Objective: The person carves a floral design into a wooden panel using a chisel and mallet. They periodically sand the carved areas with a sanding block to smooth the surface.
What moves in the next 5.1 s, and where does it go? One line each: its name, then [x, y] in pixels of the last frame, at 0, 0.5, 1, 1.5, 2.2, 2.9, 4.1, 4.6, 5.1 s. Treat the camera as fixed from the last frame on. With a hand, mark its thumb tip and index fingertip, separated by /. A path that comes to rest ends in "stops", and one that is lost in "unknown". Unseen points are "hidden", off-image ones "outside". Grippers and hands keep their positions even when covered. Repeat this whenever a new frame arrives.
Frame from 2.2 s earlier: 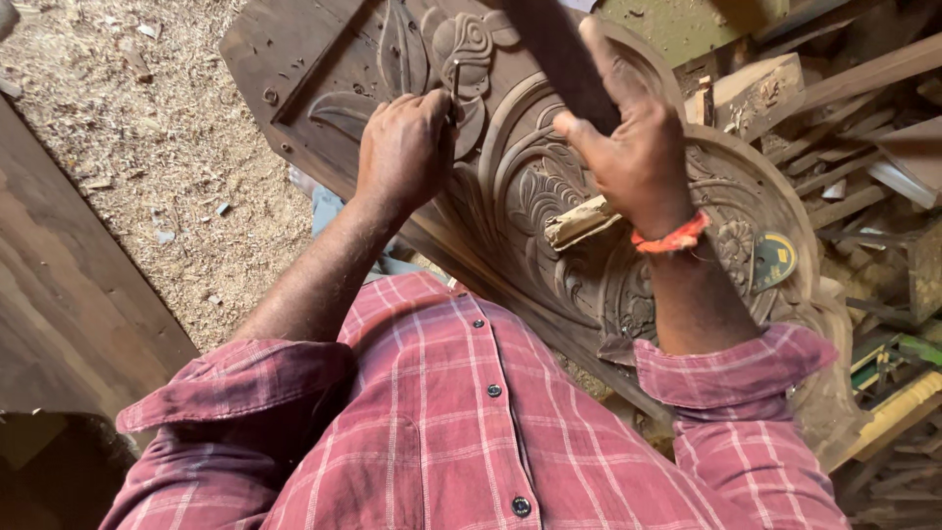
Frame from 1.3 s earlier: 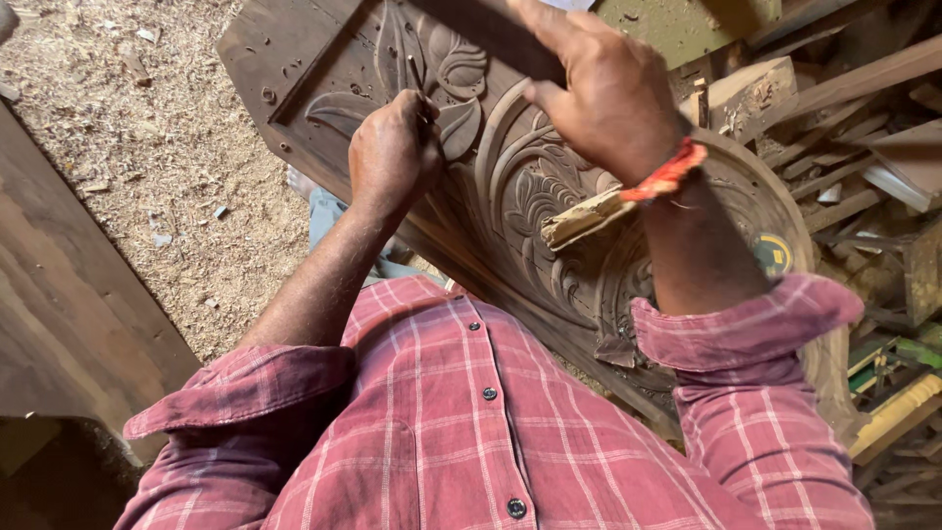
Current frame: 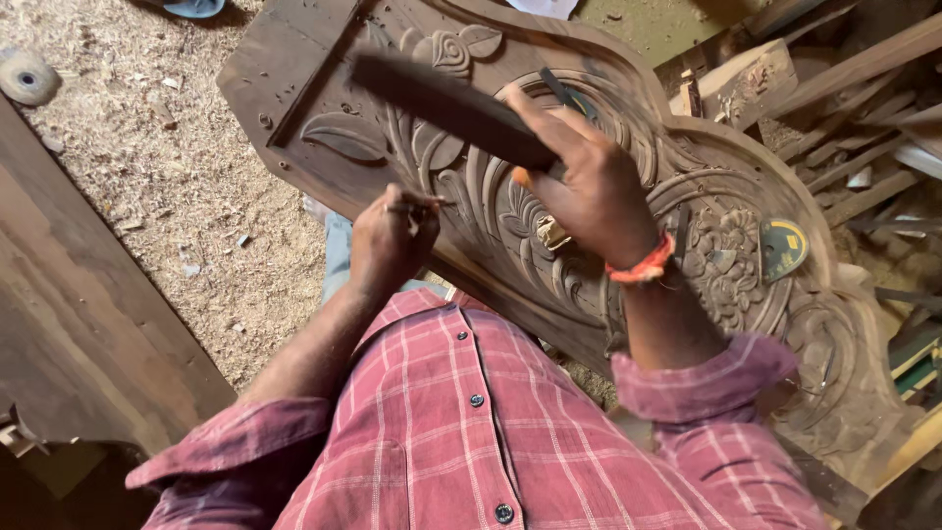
dark wooden bar mallet: [478, 121] [653, 158] [647, 100] [636, 76] [613, 75] hidden [679, 92] [692, 279] [678, 313]
thin metal chisel: [415, 205] [437, 146] [440, 140] [443, 134] [450, 117] [458, 115] [505, 133] [545, 119] [567, 260]
left hand: [434, 200]/[416, 195] [442, 150]/[422, 145] [443, 152]/[420, 132] [439, 148]/[425, 134] [446, 148]/[435, 131] [456, 159]/[444, 133] [482, 163]/[474, 153] [509, 151]/[508, 126] [532, 262]/[531, 254]
right hand: [522, 168]/[514, 94] [610, 209]/[622, 175] [536, 159]/[543, 88] [520, 85]/[490, 55] [537, 95]/[518, 46] unknown

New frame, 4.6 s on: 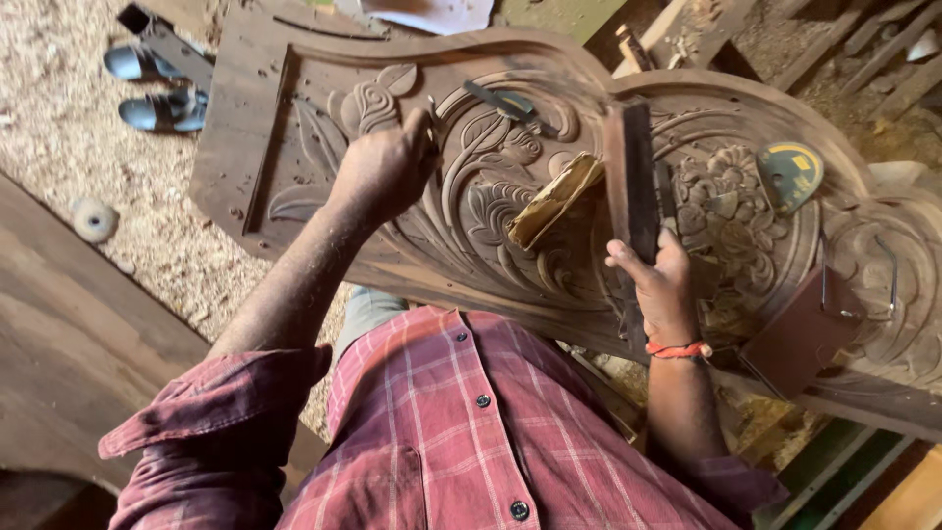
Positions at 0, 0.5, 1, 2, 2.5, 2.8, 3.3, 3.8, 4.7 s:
dark wooden bar mallet: [636, 221] [661, 253] [637, 244] [623, 245] stops
thin metal chisel: [433, 124] [526, 240] [470, 267] [510, 224] stops
rolled pale yellow cloth: [556, 200] [556, 200] [556, 200] [668, 182] [466, 247] [456, 239] [463, 252] [444, 237] [453, 184]
left hand: [437, 159]/[428, 136] [512, 250]/[512, 241] [435, 261]/[438, 252] [509, 246]/[484, 246] [450, 242]/[456, 242] [439, 243]/[444, 220] [435, 235]/[445, 243] [426, 224]/[442, 239] [391, 258]/[383, 245]
right hand: [614, 245]/[623, 232] [634, 269]/[649, 272] [624, 248]/[660, 222] [661, 182]/[653, 173] [485, 251]/[472, 252] [461, 261]/[470, 233] [482, 239]/[480, 230] [454, 264]/[452, 252] [433, 201]/[439, 187]

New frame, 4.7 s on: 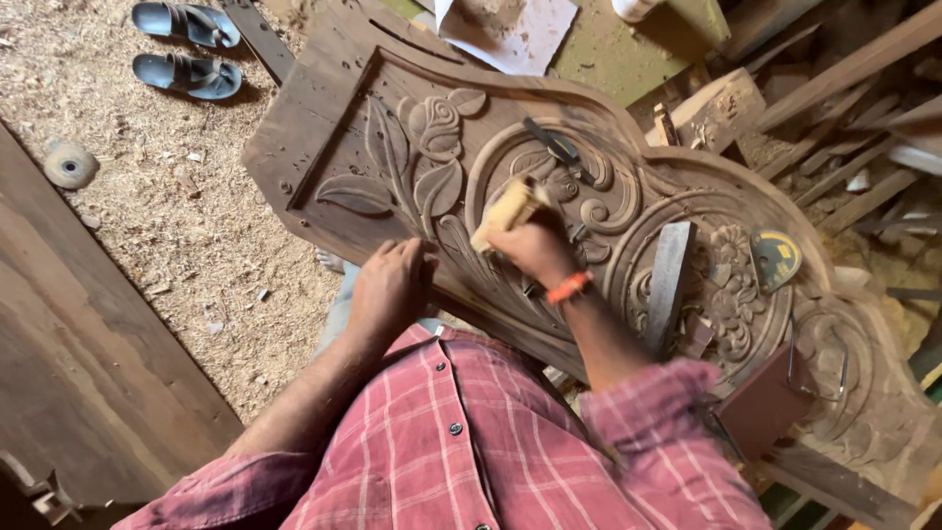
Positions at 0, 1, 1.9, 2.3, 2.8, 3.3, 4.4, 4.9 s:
rolled pale yellow cloth: [506, 213] [516, 140] [522, 123] [452, 116] [461, 144] [476, 137] [447, 157] [454, 179]
left hand: [437, 265]/[432, 252] [426, 259]/[422, 247] [428, 259]/[423, 246] [423, 262]/[423, 246] [425, 264]/[424, 247] [423, 263]/[421, 248] [425, 259]/[414, 245] [418, 258]/[409, 249]
right hand: [487, 224]/[495, 213] [496, 155]/[501, 149] [506, 108]/[513, 105] [445, 98]/[447, 88] [459, 148]/[453, 135] [449, 146]/[448, 134] [445, 166]/[448, 160] [426, 200]/[425, 191]

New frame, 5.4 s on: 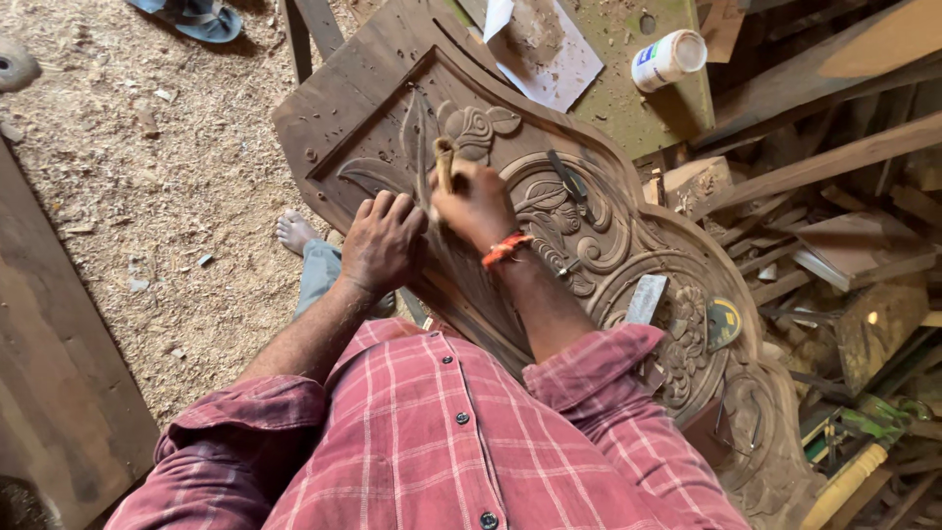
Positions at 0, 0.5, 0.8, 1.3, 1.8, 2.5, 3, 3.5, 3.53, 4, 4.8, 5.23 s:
rolled pale yellow cloth: [445, 166] [499, 245] [489, 310] [447, 262] [421, 184] [372, 133] [417, 156] [414, 138] [412, 135] [388, 134] [444, 71] [457, 93]
left hand: [425, 237]/[419, 225] [428, 235]/[420, 226] [423, 235]/[419, 225] [404, 260]/[397, 248] [397, 277]/[394, 265] [394, 280]/[393, 267] [393, 279]/[390, 254] [391, 274]/[390, 256] stops
right hand: [440, 186]/[435, 178] [483, 253]/[481, 243] [489, 315]/[489, 309] [452, 265]/[442, 246] [413, 191]/[399, 177] [374, 143]/[385, 136] [400, 154]/[415, 146] [382, 138]/[393, 133] [379, 139]/[391, 135] [374, 143]/[380, 136] [416, 76]/[425, 67] [438, 85]/[445, 63]

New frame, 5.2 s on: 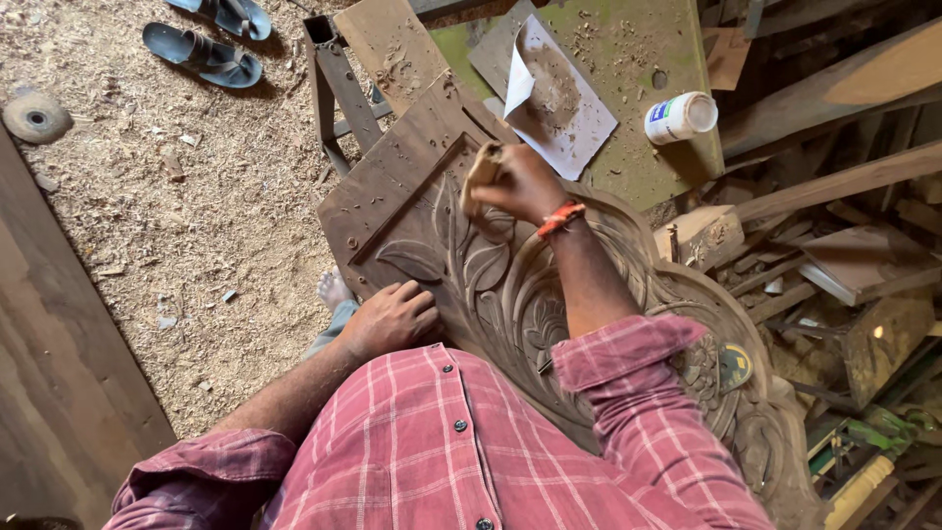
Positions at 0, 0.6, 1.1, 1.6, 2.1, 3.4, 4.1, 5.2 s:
rolled pale yellow cloth: [481, 175] [510, 134] [477, 134] [358, 241] [375, 221] [620, 312] stops
small folded piece of sandpaper: hidden hidden hidden hidden hidden hidden [693, 379] [508, 234]
left hand: [428, 333]/[424, 316] [426, 331]/[422, 316] [426, 330]/[425, 315] [433, 333]/[437, 310] [424, 330]/[430, 309] [541, 297]/[541, 236] [521, 346]/[514, 335] [461, 271]/[463, 255]
right hand: [464, 170]/[470, 150] [496, 124]/[502, 124] [452, 139]/[455, 123] [359, 248]/[354, 230] [376, 217]/[368, 210] [679, 375]/[691, 365] [687, 384]/[690, 388] [501, 235]/[512, 250]

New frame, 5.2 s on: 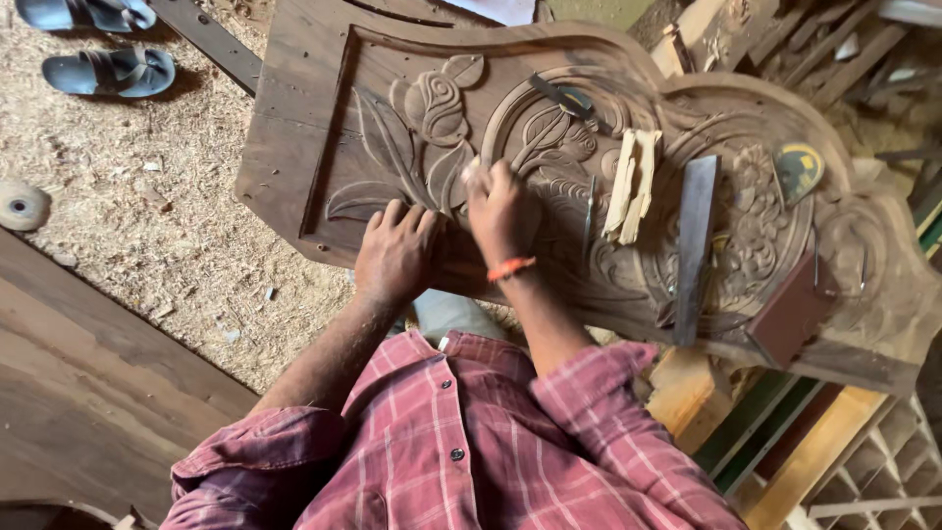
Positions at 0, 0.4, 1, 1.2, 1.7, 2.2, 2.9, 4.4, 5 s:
small folded piece of sandpaper: [474, 172] [484, 146] [474, 186] [473, 170] [478, 193] [475, 141] [448, 173] [444, 154] [460, 188]
left hand: [439, 239]/[434, 222] [439, 238]/[429, 226] [439, 242]/[430, 226] [439, 247]/[430, 234] [440, 247]/[430, 236] [439, 249]/[430, 237] [440, 256]/[430, 241] stops
right hand: [467, 177]/[487, 186] [464, 170]/[488, 187] [466, 171]/[489, 189] [468, 172]/[485, 183] [463, 173]/[483, 178] [459, 164]/[484, 173] [437, 194]/[461, 200] [430, 176]/[457, 189] [447, 174]/[474, 185]

